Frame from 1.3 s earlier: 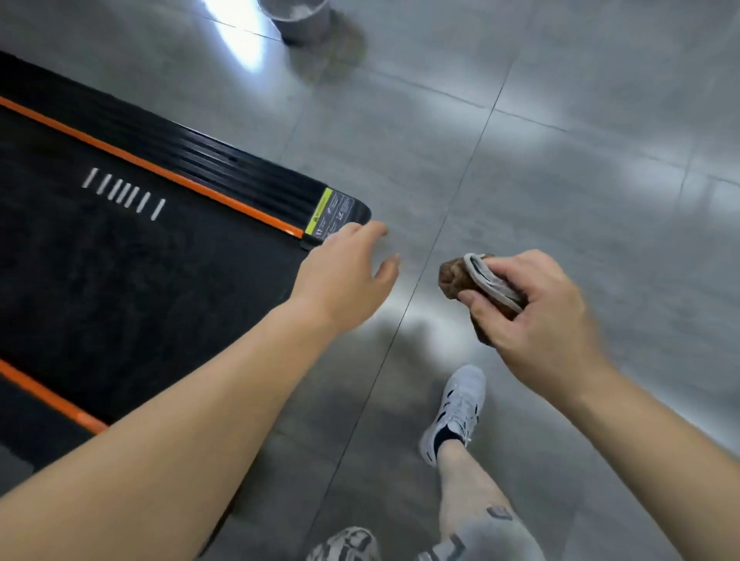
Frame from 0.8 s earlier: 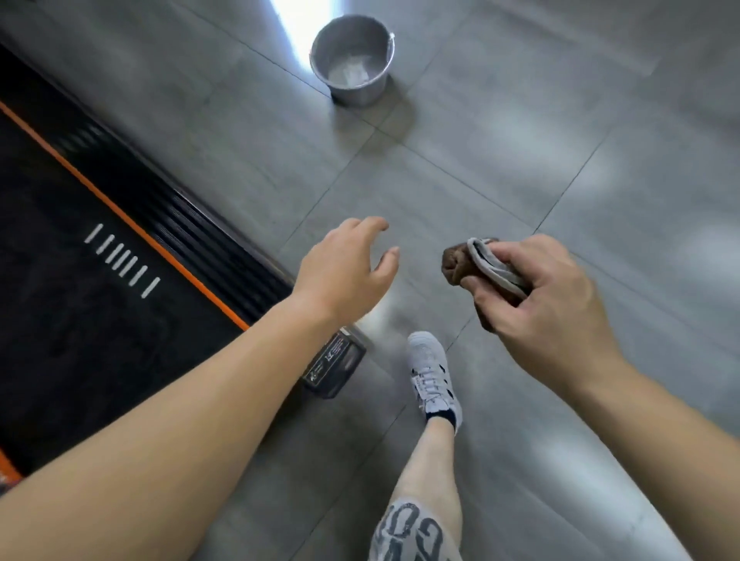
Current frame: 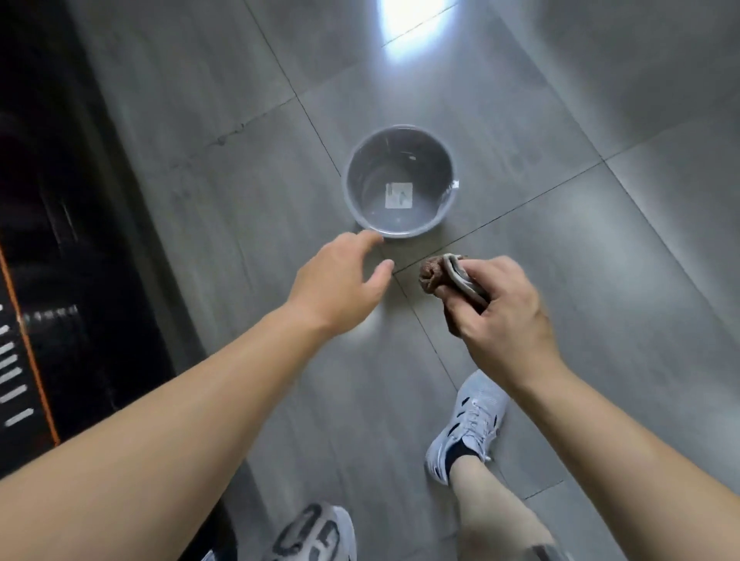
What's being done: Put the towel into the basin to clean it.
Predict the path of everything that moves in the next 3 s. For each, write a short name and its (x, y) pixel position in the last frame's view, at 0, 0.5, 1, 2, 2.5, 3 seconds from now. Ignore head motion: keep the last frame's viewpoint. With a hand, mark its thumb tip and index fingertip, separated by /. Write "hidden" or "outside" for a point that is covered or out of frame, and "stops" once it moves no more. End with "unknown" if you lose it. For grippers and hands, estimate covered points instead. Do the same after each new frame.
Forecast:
brown and grey towel: (449, 281) (440, 191) (440, 158) (453, 165) stops
left hand: (388, 261)/(382, 241) (428, 183)/(419, 178) (430, 141)/(430, 145) (450, 147)/(456, 153) (445, 163)/(441, 153) (437, 160)/(429, 147)
right hand: (443, 292)/(444, 277) (449, 168)/(438, 179) (434, 147)/(437, 143) (455, 149)/(456, 156) (467, 139)/(466, 149) (464, 143)/(470, 135)

